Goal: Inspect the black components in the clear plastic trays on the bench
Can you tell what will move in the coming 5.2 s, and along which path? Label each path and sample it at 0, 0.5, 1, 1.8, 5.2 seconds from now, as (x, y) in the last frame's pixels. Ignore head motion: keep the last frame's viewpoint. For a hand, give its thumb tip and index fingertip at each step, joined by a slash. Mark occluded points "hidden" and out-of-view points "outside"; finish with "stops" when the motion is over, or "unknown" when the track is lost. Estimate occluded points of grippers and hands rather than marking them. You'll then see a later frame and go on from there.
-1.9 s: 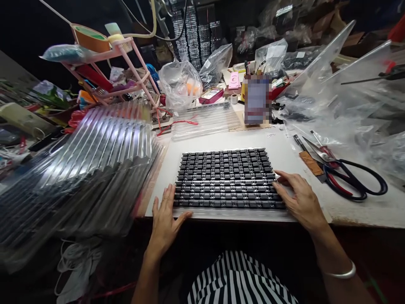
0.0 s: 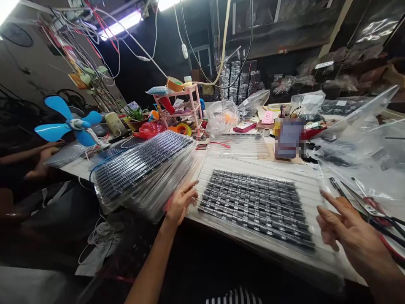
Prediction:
clear tray of black components: (253, 203) (253, 203) (253, 203) (252, 200) outside
clear ribbed plastic lid: (258, 199) (254, 202) (252, 200) (252, 199) outside
left hand: (197, 188)/(200, 182) (203, 186)/(205, 180) (208, 178)/(210, 172) (207, 184)/(210, 176) outside
right hand: (317, 205)/(319, 190) (308, 201)/(308, 198) (306, 201)/(304, 194) (303, 208)/(294, 196) outside

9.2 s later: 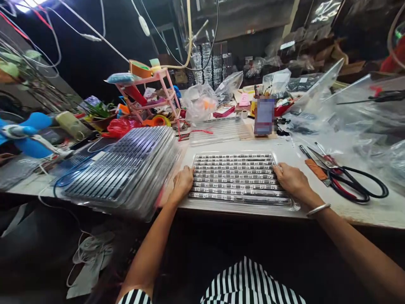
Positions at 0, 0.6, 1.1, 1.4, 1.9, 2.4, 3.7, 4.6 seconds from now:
clear tray of black components: (235, 178) (237, 170) stops
clear ribbed plastic lid: (235, 177) (235, 166) (235, 166) (235, 166) (235, 166) (235, 166) (235, 166) (235, 170)
left hand: (193, 169)/(189, 169) (213, 183)/(214, 171) (219, 196)/(218, 173) (222, 198)/(219, 171) (222, 192)/(217, 167) (250, 182)/(243, 165) (249, 179)/(245, 165) (192, 175)/(193, 168)
right hand: (274, 167)/(277, 170) (252, 195)/(246, 194) (252, 193)/(245, 187) (265, 197)/(251, 187) (264, 185)/(254, 179) (266, 186)/(262, 181) (261, 187)/(260, 190) (276, 172)/(278, 168)

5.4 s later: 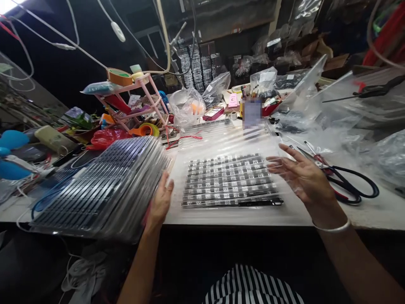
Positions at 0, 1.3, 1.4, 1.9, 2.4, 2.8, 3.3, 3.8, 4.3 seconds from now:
clear ribbed plastic lid: (223, 165) (108, 171) stops
left hand: (170, 180)/(167, 171) (175, 202)/(181, 196) (207, 204)/(211, 202) (244, 202)/(243, 201) (246, 199)/(246, 198) (255, 203)/(252, 199) (266, 201)/(264, 200) (250, 194)/(252, 191) (253, 194)/(252, 193)
right hand: (281, 157)/(279, 145) (263, 192)/(262, 197) (259, 192)/(258, 197) (254, 192)/(254, 194) (267, 198)/(266, 199) (269, 197)/(270, 199) (277, 199)/(277, 201) (278, 190)/(277, 194) (272, 187)/(270, 190)

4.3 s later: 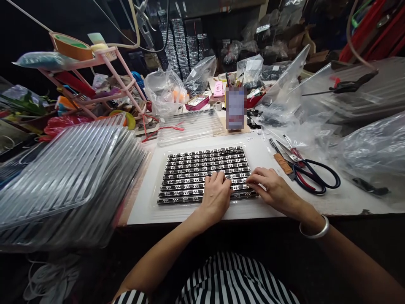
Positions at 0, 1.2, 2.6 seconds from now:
left hand: (232, 189)/(231, 188) (146, 189)/(150, 187) (148, 189)/(150, 187)
right hand: (249, 183)/(248, 185) (226, 150)/(226, 152) (234, 145)/(232, 147)

